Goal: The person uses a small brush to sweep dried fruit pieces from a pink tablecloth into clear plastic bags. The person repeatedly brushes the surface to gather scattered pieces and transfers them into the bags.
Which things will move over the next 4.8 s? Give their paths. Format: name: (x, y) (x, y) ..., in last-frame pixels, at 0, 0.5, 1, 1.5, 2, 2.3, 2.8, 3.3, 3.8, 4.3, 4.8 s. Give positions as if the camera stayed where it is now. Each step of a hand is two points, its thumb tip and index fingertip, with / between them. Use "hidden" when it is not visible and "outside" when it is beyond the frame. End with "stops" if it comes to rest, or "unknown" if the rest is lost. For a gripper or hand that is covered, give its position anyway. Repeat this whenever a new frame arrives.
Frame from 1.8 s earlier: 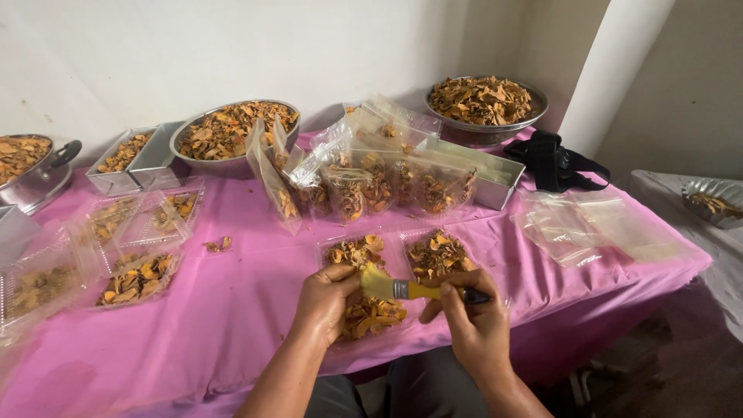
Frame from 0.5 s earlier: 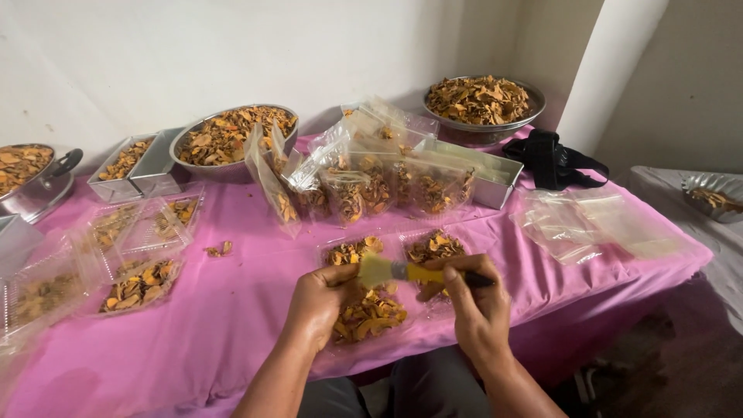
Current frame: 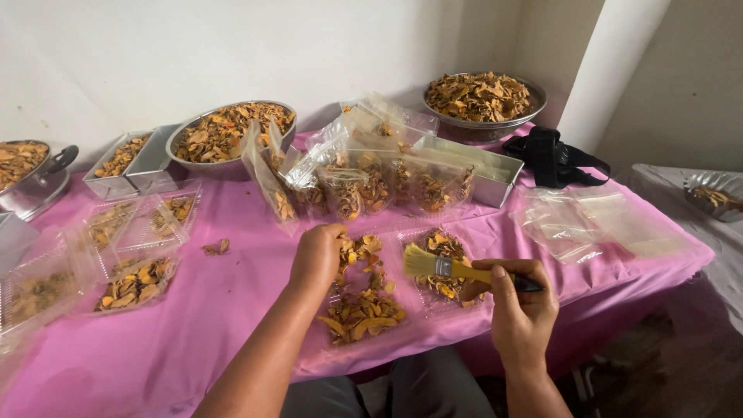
small yellow paintbrush with black handle tip: (467, 272) (463, 277) (458, 281) (443, 279) (468, 275) stops
small dried fruit chip: hidden hidden (378, 268) (371, 285) hidden hidden hidden hidden hidden hidden hidden
left hand: (334, 241)/(346, 226) (351, 288)/(378, 277) (376, 281)/(383, 283) (368, 293)/(369, 285) (342, 254)/(345, 251) (367, 270)/(374, 278) (370, 261)/(367, 267) (366, 265)/(378, 258) (376, 290)/(386, 298) (354, 287)/(378, 280) (363, 281)/(379, 282)
right hand: (494, 267)/(486, 266) (490, 271)/(479, 273) (488, 278)/(484, 280) (477, 270)/(475, 274) (501, 270)/(499, 274) stops

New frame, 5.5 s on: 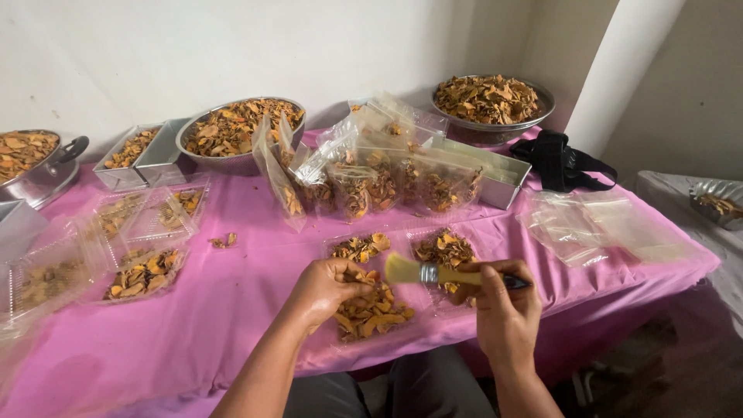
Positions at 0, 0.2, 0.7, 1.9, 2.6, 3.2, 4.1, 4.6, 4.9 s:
small yellow paintbrush with black handle tip: (454, 276) (452, 282) (465, 282) (457, 279) (455, 281) (459, 287) (438, 299) (438, 292) (449, 276)
left hand: (374, 291)/(371, 278) (365, 289)/(371, 279) (337, 256)/(345, 260) (357, 303)/(387, 300) (366, 312)/(380, 318) (361, 298)/(380, 288) (373, 283)/(373, 275) stops
right hand: (484, 272)/(481, 275) (477, 270)/(478, 277) (491, 273)/(489, 278) (477, 273)/(473, 277) (476, 276)/(474, 279) (482, 285)/(476, 283) (462, 309)/(458, 303) (467, 295)/(456, 294) (482, 281)/(476, 279)

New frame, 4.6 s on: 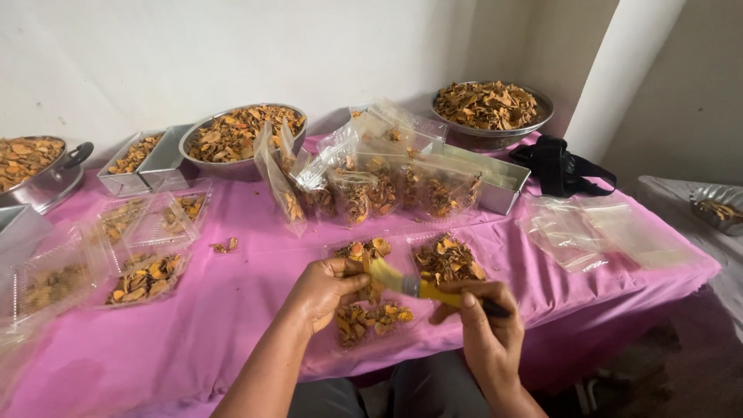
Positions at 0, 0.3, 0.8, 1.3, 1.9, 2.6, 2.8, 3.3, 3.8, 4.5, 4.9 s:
small yellow paintbrush with black handle tip: (437, 294) (448, 278) (438, 286) (448, 283) (448, 285) (446, 277) (428, 288) (445, 298) (472, 296) (472, 297) (465, 295)
long curved yellow dried fruit slice: (368, 267) (368, 271) (366, 270) (360, 270) (363, 268) (368, 265) (367, 262) (352, 251) (354, 253) stops
left hand: (368, 280)/(370, 273) (369, 284)/(370, 273) (363, 280)/(362, 270) (358, 273)/(353, 266) (361, 273)/(361, 264) (370, 271)/(373, 265) (369, 273)/(365, 261) (353, 260)/(352, 252) (344, 266)/(354, 264) (365, 298)/(391, 300) (371, 317)/(402, 317)
right hand: (465, 297)/(455, 296) (481, 283)/(475, 281) (466, 280)/(464, 287) (478, 278)/(475, 285) (474, 277)/(470, 283) (473, 277)/(465, 276) (447, 289)/(443, 289) (463, 299)/(459, 298) (495, 295)/(486, 291) (495, 296)/(489, 293) (486, 294)/(477, 289)

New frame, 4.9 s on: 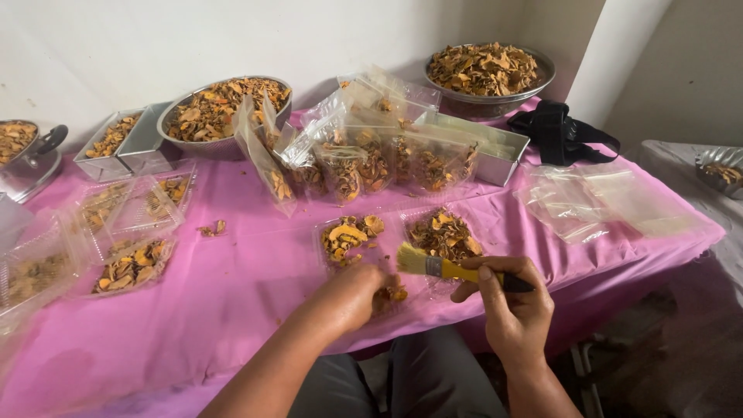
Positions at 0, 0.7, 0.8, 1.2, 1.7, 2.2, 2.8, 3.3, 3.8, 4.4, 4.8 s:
small yellow paintbrush with black handle tip: (460, 272) (453, 273) (454, 274) (456, 276) (457, 278) (446, 275) (457, 270) (445, 279) (442, 283) (451, 267) (472, 269)
dried brown fruit piece: hidden hidden hidden hidden (369, 268) (369, 256) (370, 251) (368, 255) (361, 243) (362, 243) (347, 214)
left hand: (364, 295)/(396, 295) (372, 293)/(388, 298) (370, 295)/(394, 284) (377, 303)/(367, 303) (368, 280)/(383, 278) (376, 267)/(372, 248) (373, 265)/(367, 243) (370, 274)/(377, 248) (363, 249)/(356, 231) (364, 251)/(360, 234) (352, 220)/(353, 201)
right hand: (482, 270)/(472, 264) (473, 270)/(466, 266) (473, 272)/(465, 267) (476, 273)/(468, 270) (484, 278)/(483, 275) (475, 272)/(468, 275) (496, 270)/(490, 272) (474, 270)/(462, 271) (479, 281)/(472, 284) (486, 271)/(481, 270) (507, 264)/(500, 270)

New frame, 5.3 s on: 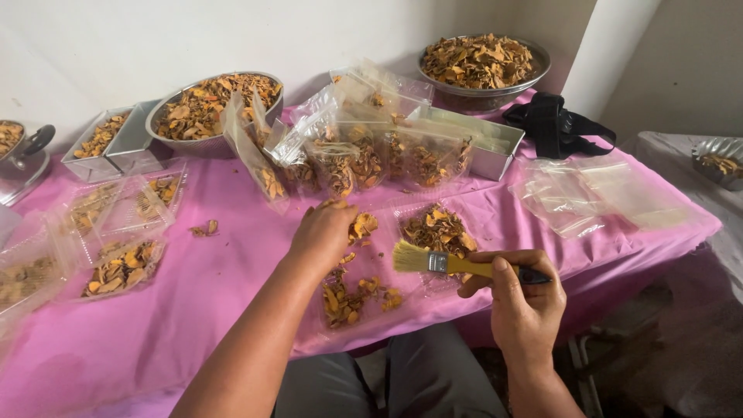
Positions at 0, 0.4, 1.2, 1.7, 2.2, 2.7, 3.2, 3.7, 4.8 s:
small yellow paintbrush with black handle tip: (467, 266) (449, 266) (439, 266) (441, 265) (438, 264) (439, 264) (438, 265) (439, 264) (442, 276)
left hand: (335, 232)/(359, 208) (343, 297)/(361, 298) (367, 309)/(381, 321) (353, 302)/(366, 314) (341, 315)/(353, 324) (363, 318)/(382, 324) (346, 321)/(360, 328) (304, 312)/(369, 288) (333, 282)/(366, 245)
right hand: (499, 260)/(491, 265) (469, 263)/(468, 264) (458, 262)/(453, 261) (460, 261)/(455, 261) (457, 262)/(457, 262) (458, 262)/(453, 260) (457, 264)/(457, 263) (458, 263)/(453, 261) (468, 273)/(462, 272)

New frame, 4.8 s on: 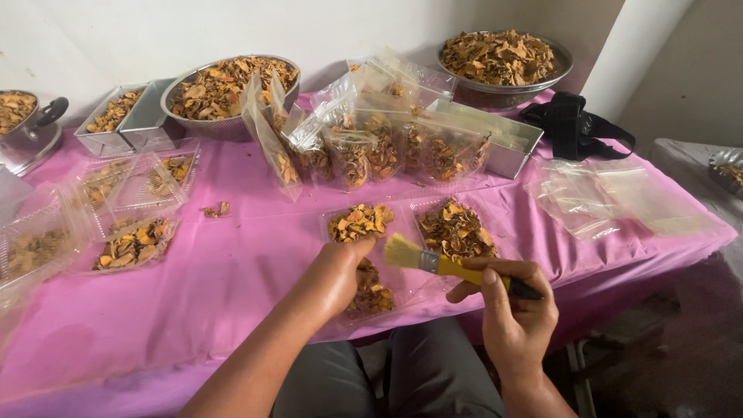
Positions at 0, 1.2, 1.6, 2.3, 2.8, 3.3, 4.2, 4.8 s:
small yellow paintbrush with black handle tip: (459, 272) (459, 267) (467, 268) (472, 261) (485, 263) (477, 264) (462, 271) (447, 272)
small dried brown fruit fragments: hidden (372, 254) (374, 263) (358, 220) (367, 218) hidden hidden hidden
left hand: (343, 272)/(378, 237) (381, 265)/(370, 224) (365, 266)/(370, 210) (362, 230)/(342, 190) (346, 220)/(378, 191) (363, 227)/(380, 204) (346, 242)/(374, 217) (354, 299)/(378, 302)
right hand: (486, 270)/(479, 268) (487, 264)/(474, 260) (494, 265)/(493, 267) (509, 260)/(505, 265) (517, 261)/(513, 268) (509, 261)/(504, 267) (487, 266)/(484, 270) (466, 269)/(468, 269)

